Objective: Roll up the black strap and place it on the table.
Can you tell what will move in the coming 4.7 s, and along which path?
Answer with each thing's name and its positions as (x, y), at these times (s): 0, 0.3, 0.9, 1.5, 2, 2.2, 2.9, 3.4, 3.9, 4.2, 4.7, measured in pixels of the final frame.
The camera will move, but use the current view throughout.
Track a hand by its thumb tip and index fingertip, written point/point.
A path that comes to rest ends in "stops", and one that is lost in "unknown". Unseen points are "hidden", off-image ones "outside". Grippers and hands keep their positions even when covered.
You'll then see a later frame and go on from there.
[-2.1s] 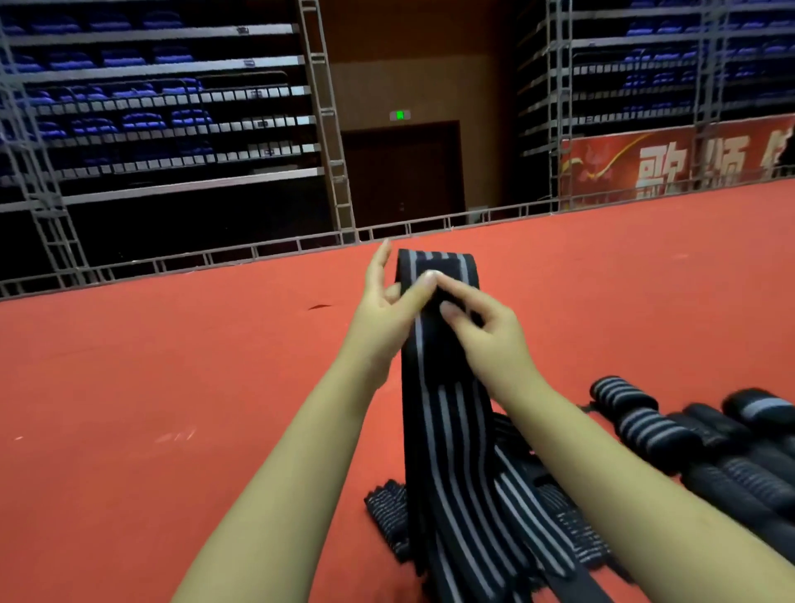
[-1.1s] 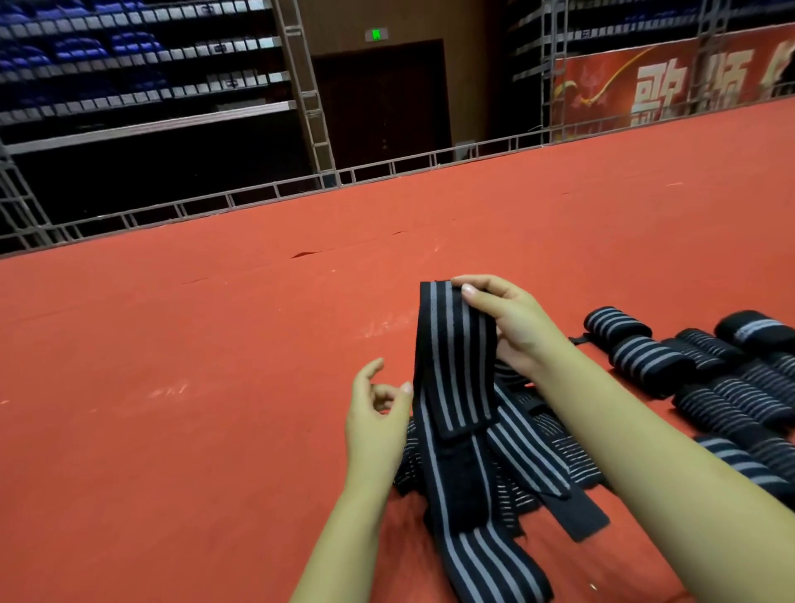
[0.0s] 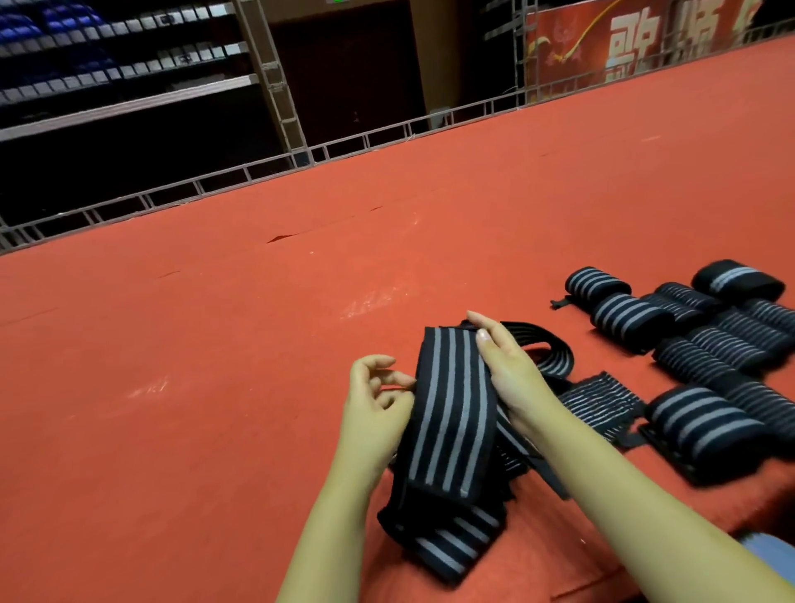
black strap with wide grey stripes: (450, 423) (460, 452) (493, 434) (489, 430) (498, 439) (496, 439) (493, 441) (493, 430) (435, 388) (431, 383) (447, 410)
left hand: (405, 394)/(396, 363) (436, 409)/(423, 370) (486, 426)/(466, 387) (486, 421)/(464, 420) (467, 435)/(448, 440) (473, 454)/(450, 451) (454, 455)/(425, 453) (389, 376)/(370, 356) (419, 333)/(406, 320) (424, 328)/(421, 325) (426, 320)/(404, 339)
right hand: (476, 326)/(459, 311) (466, 361)/(466, 336) (505, 409)/(506, 366) (506, 430)/(504, 376) (513, 411)/(508, 370) (511, 395)/(502, 365) (510, 387)/(509, 364) (516, 352)/(517, 331) (450, 316)/(463, 270) (450, 380)/(444, 313) (467, 402)/(470, 312)

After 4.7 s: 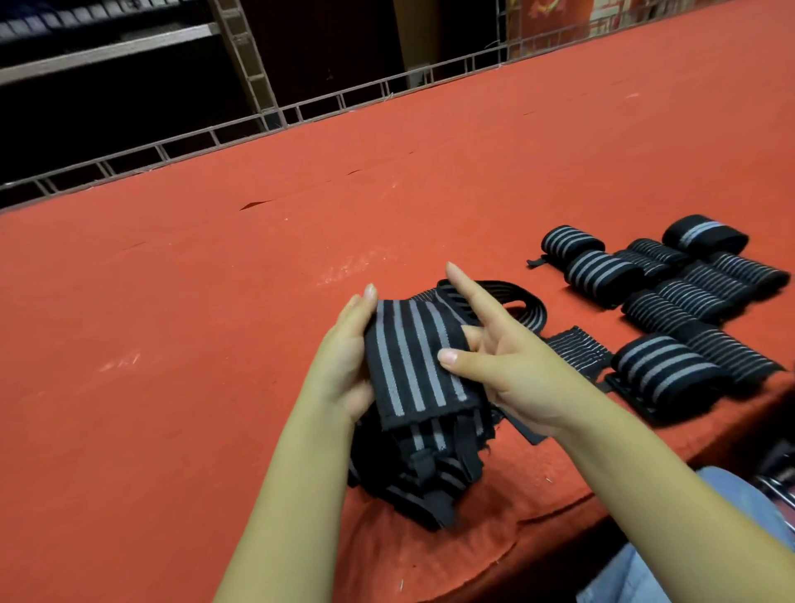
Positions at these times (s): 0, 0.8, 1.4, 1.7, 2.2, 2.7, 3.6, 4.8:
black strap with wide grey stripes: (419, 363) (447, 371) (421, 391) (419, 375) (442, 362) (438, 403) (406, 95) (459, 323)
left hand: (395, 273)/(378, 297) (436, 352)/(410, 251) (385, 300)/(373, 275) (400, 316)/(351, 247) (414, 324)/(375, 282) (407, 328)/(389, 294) outside (394, 259)/(414, 219)
right hand: (438, 354)/(440, 264) (489, 280)/(430, 323) (418, 371)/(427, 279) (459, 305)/(456, 283) (464, 286)/(473, 223) (435, 346)/(453, 279) outside (468, 241)/(428, 208)

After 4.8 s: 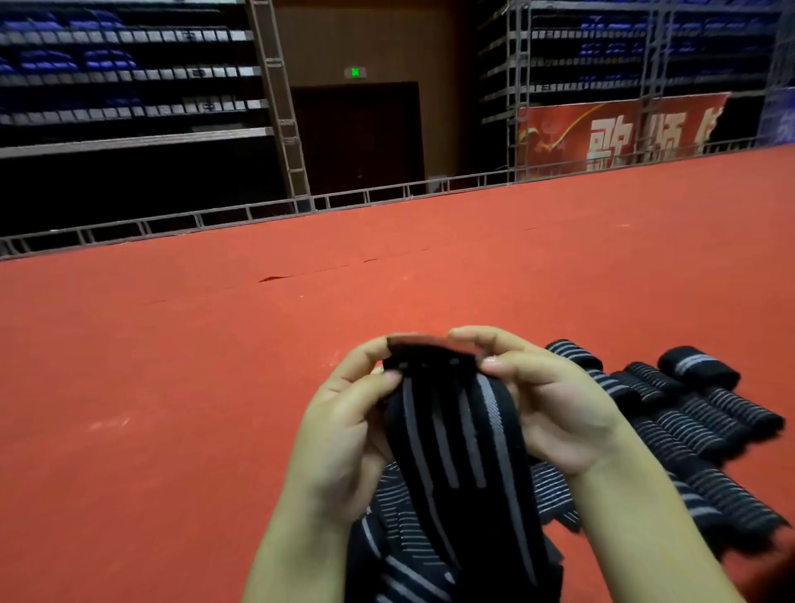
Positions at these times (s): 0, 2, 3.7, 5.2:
black strap with wide grey stripes: (462, 448) (463, 428) (454, 410) (455, 403)
left hand: (408, 376)/(431, 348) (460, 360)/(411, 305) (442, 386)/(424, 300) (426, 343)/(455, 357)
right hand: (476, 376)/(443, 337) (483, 344)/(470, 323) (471, 369)/(461, 325) (480, 413)/(480, 378)

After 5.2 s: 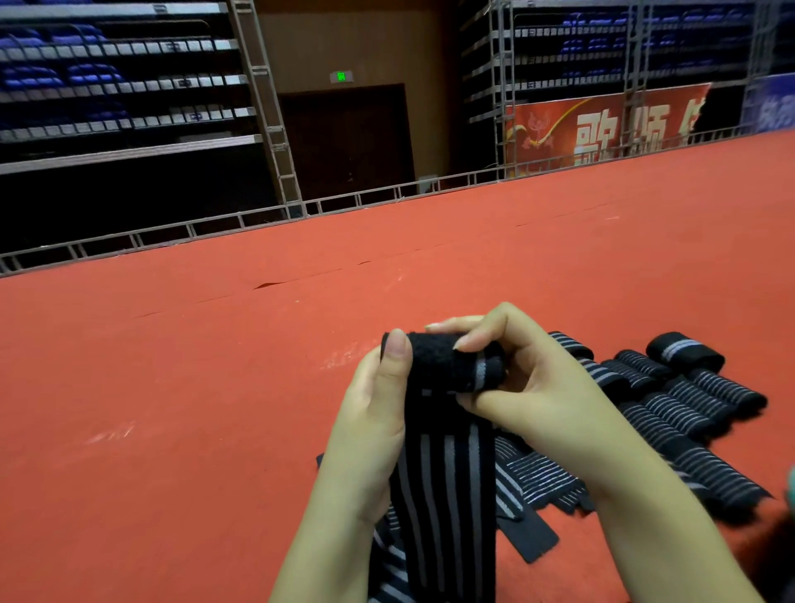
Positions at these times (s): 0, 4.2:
black strap with wide grey stripes: (445, 392) (591, 382)
left hand: (415, 336)/(444, 350) (561, 388)/(559, 381)
right hand: (470, 401)/(467, 367) (569, 415)/(575, 372)

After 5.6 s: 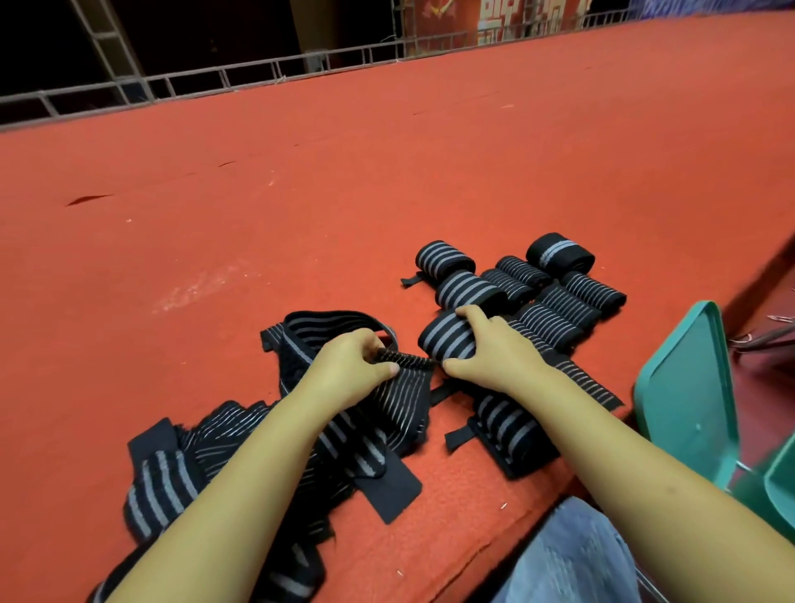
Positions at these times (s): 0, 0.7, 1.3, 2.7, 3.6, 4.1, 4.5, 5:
black strap with wide grey stripes: (448, 336) (460, 367) stops
black strap with thin pinstripes: (404, 395) (382, 382) (130, 365) (139, 516) outside outside outside outside
black strap with thin pinstripes: hidden (416, 424) (416, 424) hidden (357, 405) (260, 388) outside outside
left hand: (396, 360)/(381, 355) (370, 325)/(368, 337) (180, 234)/(159, 233) outside (85, 431)/(128, 453) (78, 424)/(26, 377) (109, 465)/(146, 450) (104, 449)/(125, 424)
right hand: (441, 361)/(456, 308) (426, 332)/(446, 289) (221, 259)/(196, 257) (218, 394)/(222, 396) (364, 401)/(387, 363) (298, 301)/(300, 301) (163, 244)/(145, 248) (223, 436)/(238, 479)

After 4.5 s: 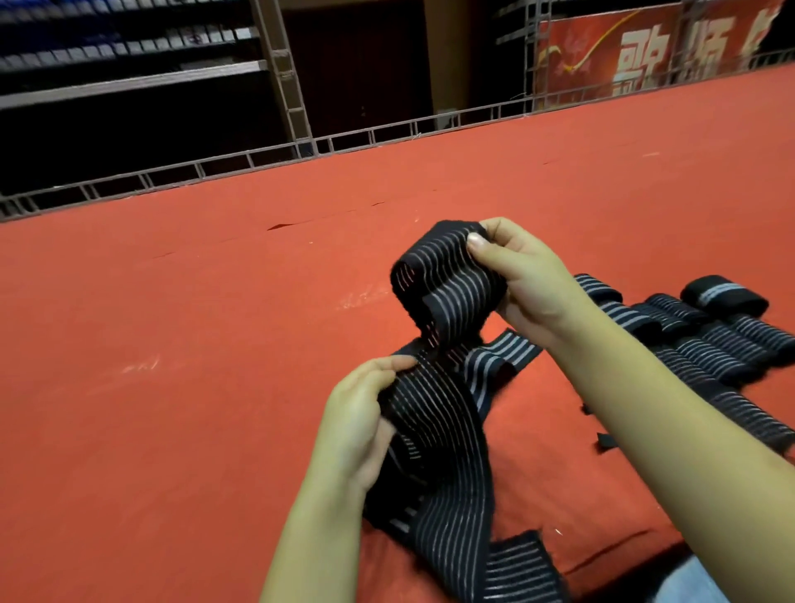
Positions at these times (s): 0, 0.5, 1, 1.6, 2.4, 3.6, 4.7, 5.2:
black strap with thin pinstripes: (445, 466) (462, 509) (477, 515) (477, 495) (445, 433) (455, 433) (473, 534) (479, 527)
black strap with thin pinstripes: (447, 283) (450, 409) (476, 390) (457, 386) (529, 398) (518, 428) (495, 420) (504, 420)
left hand: (390, 373)/(416, 367) (406, 355)/(421, 342) (468, 422)/(486, 410) (431, 353)/(442, 370) (433, 362)/(438, 360) (449, 373)/(455, 353) (442, 373)/(470, 352) unknown
right hand: (465, 238)/(465, 238) (500, 348)/(480, 392) (487, 323)/(479, 340) (485, 366)/(501, 342) (511, 366)/(522, 367) (507, 372)/(489, 361) (498, 357)/(498, 357) (504, 362)/(503, 358)

